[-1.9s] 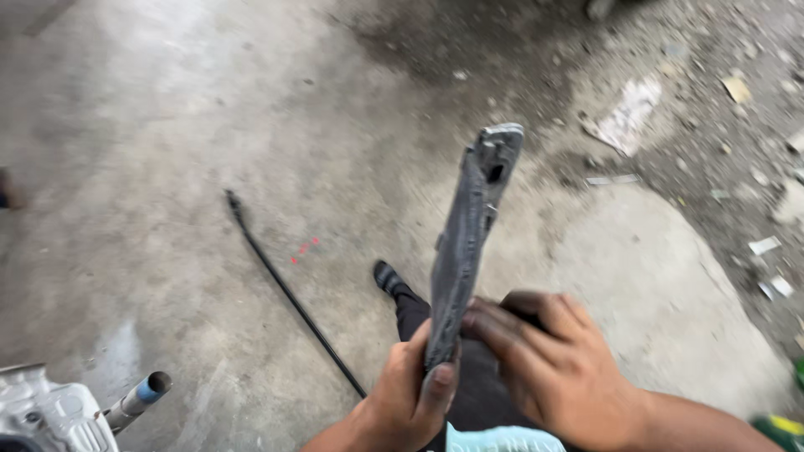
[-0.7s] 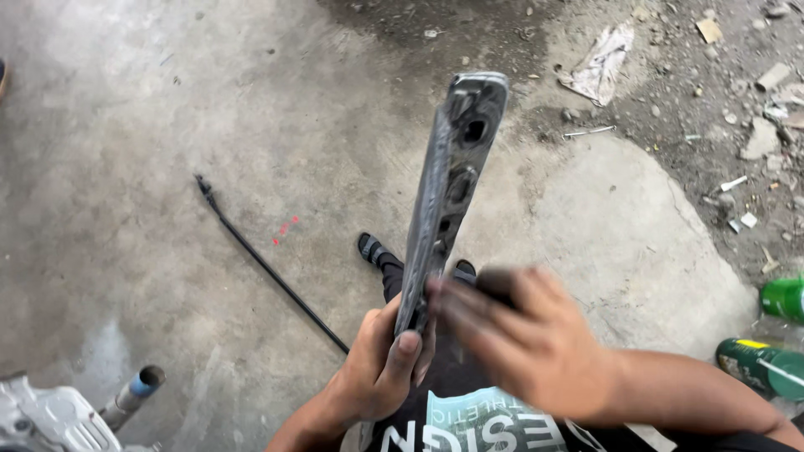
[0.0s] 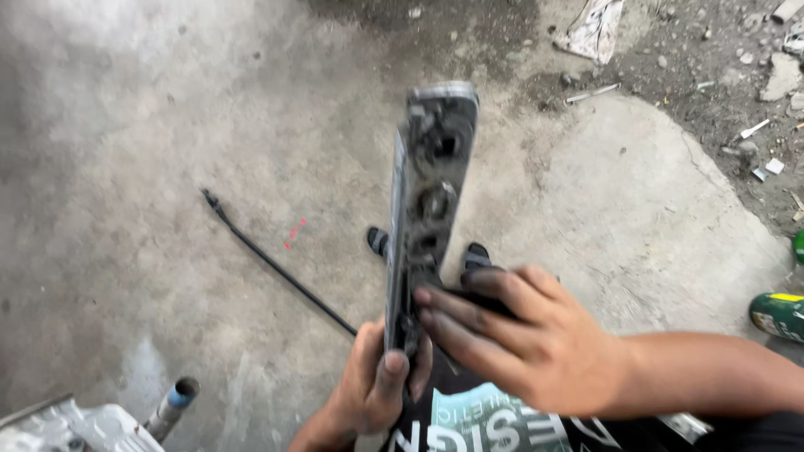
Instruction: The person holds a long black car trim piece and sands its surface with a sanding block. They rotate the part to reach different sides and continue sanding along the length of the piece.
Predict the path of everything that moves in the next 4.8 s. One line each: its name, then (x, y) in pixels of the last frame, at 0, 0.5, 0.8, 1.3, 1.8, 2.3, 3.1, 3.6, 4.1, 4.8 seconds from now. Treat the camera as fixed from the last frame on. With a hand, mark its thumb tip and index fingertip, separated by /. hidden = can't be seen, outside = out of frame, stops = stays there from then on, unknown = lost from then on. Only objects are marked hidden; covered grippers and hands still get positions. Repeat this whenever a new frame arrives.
long black car trim piece: (423, 239) (421, 229) (459, 217) (425, 196) (422, 195) (425, 184) (507, 177) (450, 178) (397, 186) (414, 184)
folded dark gray sandpaper: (477, 299) (473, 324) (531, 322) (500, 257) (499, 255) (558, 255) (574, 227) (585, 243) (525, 262) (477, 222)
left hand: (403, 358)/(427, 348) (392, 338)/(424, 328) (394, 316)/(435, 329) (393, 305)/(429, 316) (397, 306)/(427, 321) (402, 290)/(431, 302) (421, 289)/(473, 303) (423, 295)/(455, 290) (397, 315)/(425, 304) (397, 310)/(426, 307)
right hand: (472, 343)/(434, 300) (468, 361)/(446, 338) (506, 310)/(509, 280) (471, 294)/(453, 258) (485, 294)/(454, 253) (545, 282)/(555, 225) (630, 212)/(550, 178) (590, 264)/(600, 187) (565, 257)/(507, 209) (483, 230)/(470, 194)

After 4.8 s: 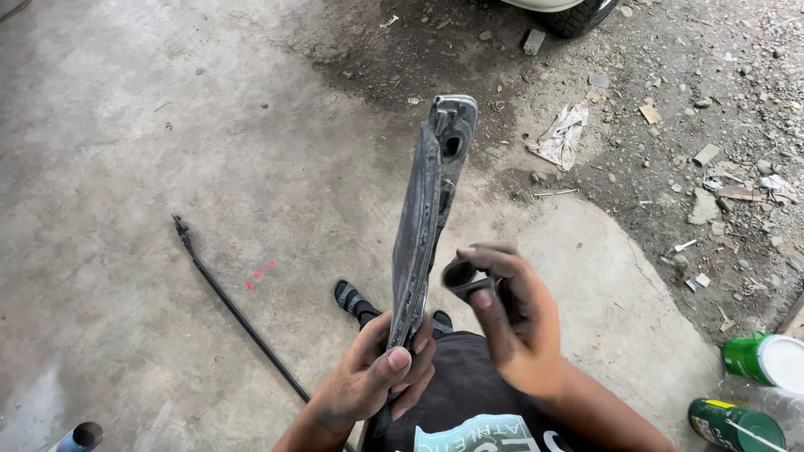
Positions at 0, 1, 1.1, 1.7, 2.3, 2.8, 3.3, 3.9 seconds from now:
long black car trim piece: (421, 239) (418, 251) (413, 251) (429, 262) (420, 265) (414, 261) (374, 271) (389, 273)
folded dark gray sandpaper: (469, 280) (473, 302) (465, 302) (460, 306) (475, 352) (457, 333) (432, 361) (438, 340)
left hand: (393, 346)/(413, 353) (384, 369)/(413, 372) (383, 373)/(414, 375) (382, 385)/(408, 391) (384, 390)/(413, 387) (379, 396)/(405, 390) (387, 391)/(394, 344) (373, 383)/(395, 367)
right hand: (473, 288)/(465, 255) (443, 308)/(440, 291) (443, 318)/(436, 298) (448, 324)/(444, 305) (452, 316)/(448, 300) (452, 324)/(461, 301) (417, 349)/(423, 326) (414, 336)/(422, 312)

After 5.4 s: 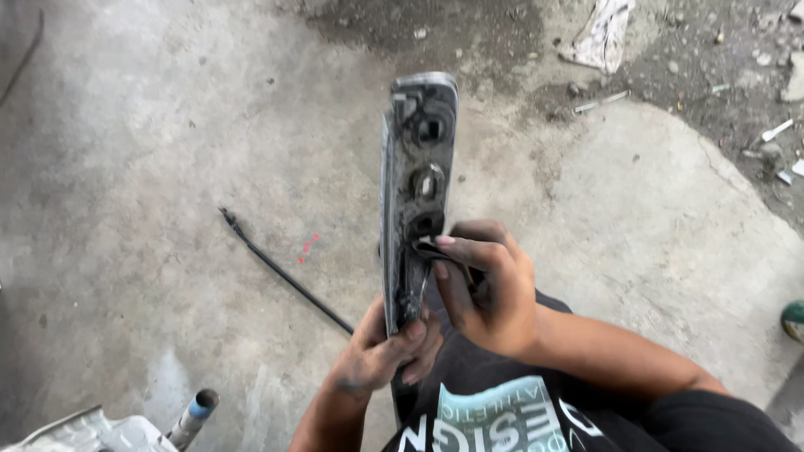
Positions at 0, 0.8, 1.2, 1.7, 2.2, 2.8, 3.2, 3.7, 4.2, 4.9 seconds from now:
long black car trim piece: (413, 229) (418, 231) (428, 227) (417, 224) (427, 223) (434, 223) (442, 231) (455, 202) (444, 184) (466, 187)
folded dark gray sandpaper: (452, 261) (454, 279) (458, 311) (432, 291) (457, 283) (513, 280) (528, 211) (515, 203) (519, 170) (529, 181)
left hand: (411, 325)/(423, 312) (422, 328)/(419, 331) (435, 326)/(447, 319) (433, 328)/(442, 320) (441, 325)/(433, 331) (427, 321)/(418, 320) (391, 307)/(406, 318) (386, 288)/(431, 266) (375, 320)/(367, 283) (334, 298)/(321, 272)
right hand: (449, 262)/(454, 244) (442, 272)/(441, 256) (448, 295)/(447, 281) (436, 301)/(429, 289) (453, 271)/(452, 259) (500, 274)/(520, 238) (492, 203)/(526, 127) (500, 152)/(497, 80) (507, 127)/(512, 85) (523, 119)/(537, 54)

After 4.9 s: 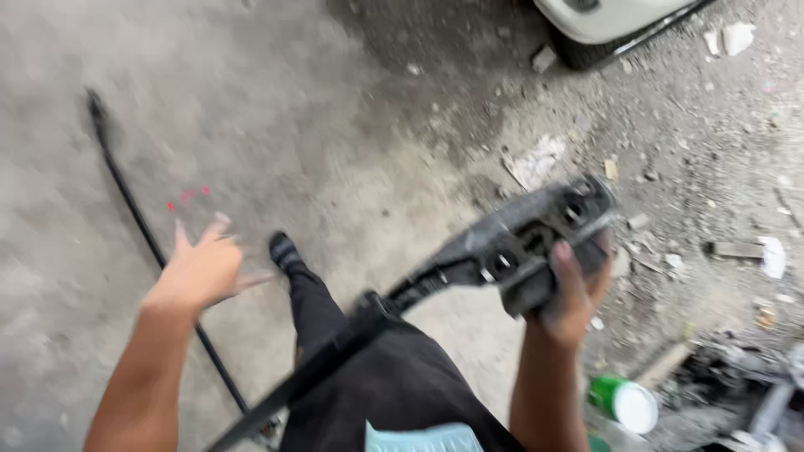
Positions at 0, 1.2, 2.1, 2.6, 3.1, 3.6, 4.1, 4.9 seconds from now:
long black car trim piece: (477, 264) (483, 264) (495, 233) (479, 221) (489, 205) (490, 200) (535, 256) (545, 236)
folded dark gray sandpaper: (534, 289) (549, 274) (443, 309) (462, 313) (457, 317) (462, 320) (555, 344) (604, 289)
left hand: (260, 291)/(254, 254) (383, 362)/(366, 356) (363, 349)/(338, 343) (366, 328)/(338, 311) (379, 326)/(352, 329) (383, 343)/(358, 344) (426, 328)/(488, 254) (506, 265)/(512, 208)
right hand: (561, 245)/(584, 203) (579, 236)/(577, 198) (459, 274)/(439, 270) (476, 279)/(460, 263) (467, 285)/(450, 253) (475, 290)/(461, 249) (584, 352)/(601, 268) (591, 245)/(650, 200)

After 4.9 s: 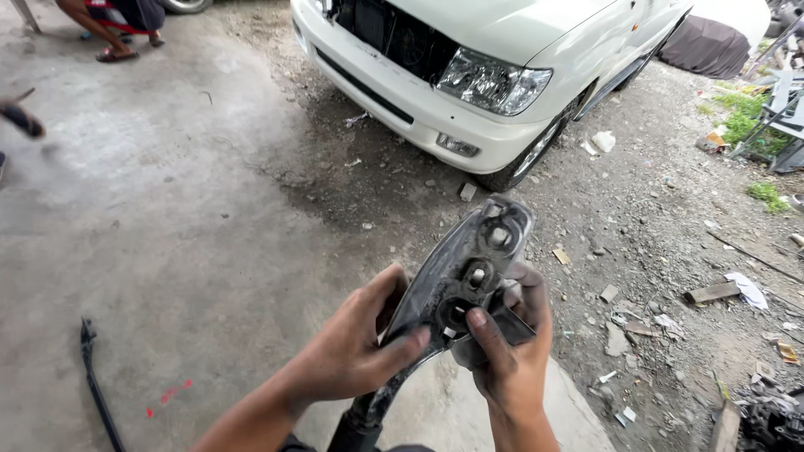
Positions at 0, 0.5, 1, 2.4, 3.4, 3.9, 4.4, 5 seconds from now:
long black car trim piece: (442, 311) (425, 331) (377, 297) (338, 275) (335, 278) (330, 278) (323, 283) (334, 281)
folded dark gray sandpaper: (496, 336) (539, 370) (460, 362) (391, 327) (393, 322) (365, 306) (368, 304) (379, 303)
left hand: (421, 341)/(418, 300) (391, 356)/(407, 295) (349, 328)/(382, 267) (324, 298)/(339, 235) (324, 302)/(342, 236) (318, 305)/(335, 242) (308, 312)/(326, 245) (320, 306)/(342, 238)
right hand: (469, 306)/(498, 266) (531, 352)/(561, 322) (483, 351)/(457, 321) (429, 297)/(389, 285) (429, 285)/(408, 289) (386, 280)/(390, 289) (382, 284)/(393, 296) (393, 278)/(404, 282)

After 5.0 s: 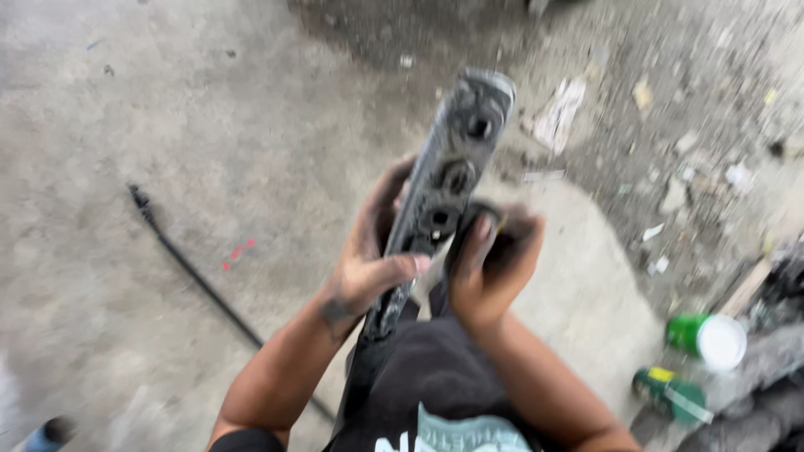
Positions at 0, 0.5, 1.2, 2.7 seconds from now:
long black car trim piece: (430, 222) (419, 220) (391, 232) (391, 254)
folded dark gray sandpaper: (475, 232) (476, 206) (428, 270) (436, 295)
left hand: (421, 263)/(430, 154) (408, 269)/(426, 154) (377, 285)/(387, 173) (361, 315)/(380, 195)
right hand: (493, 204)/(506, 207) (484, 200)/(489, 212) (439, 244)/(450, 251) (438, 281)/(458, 276)

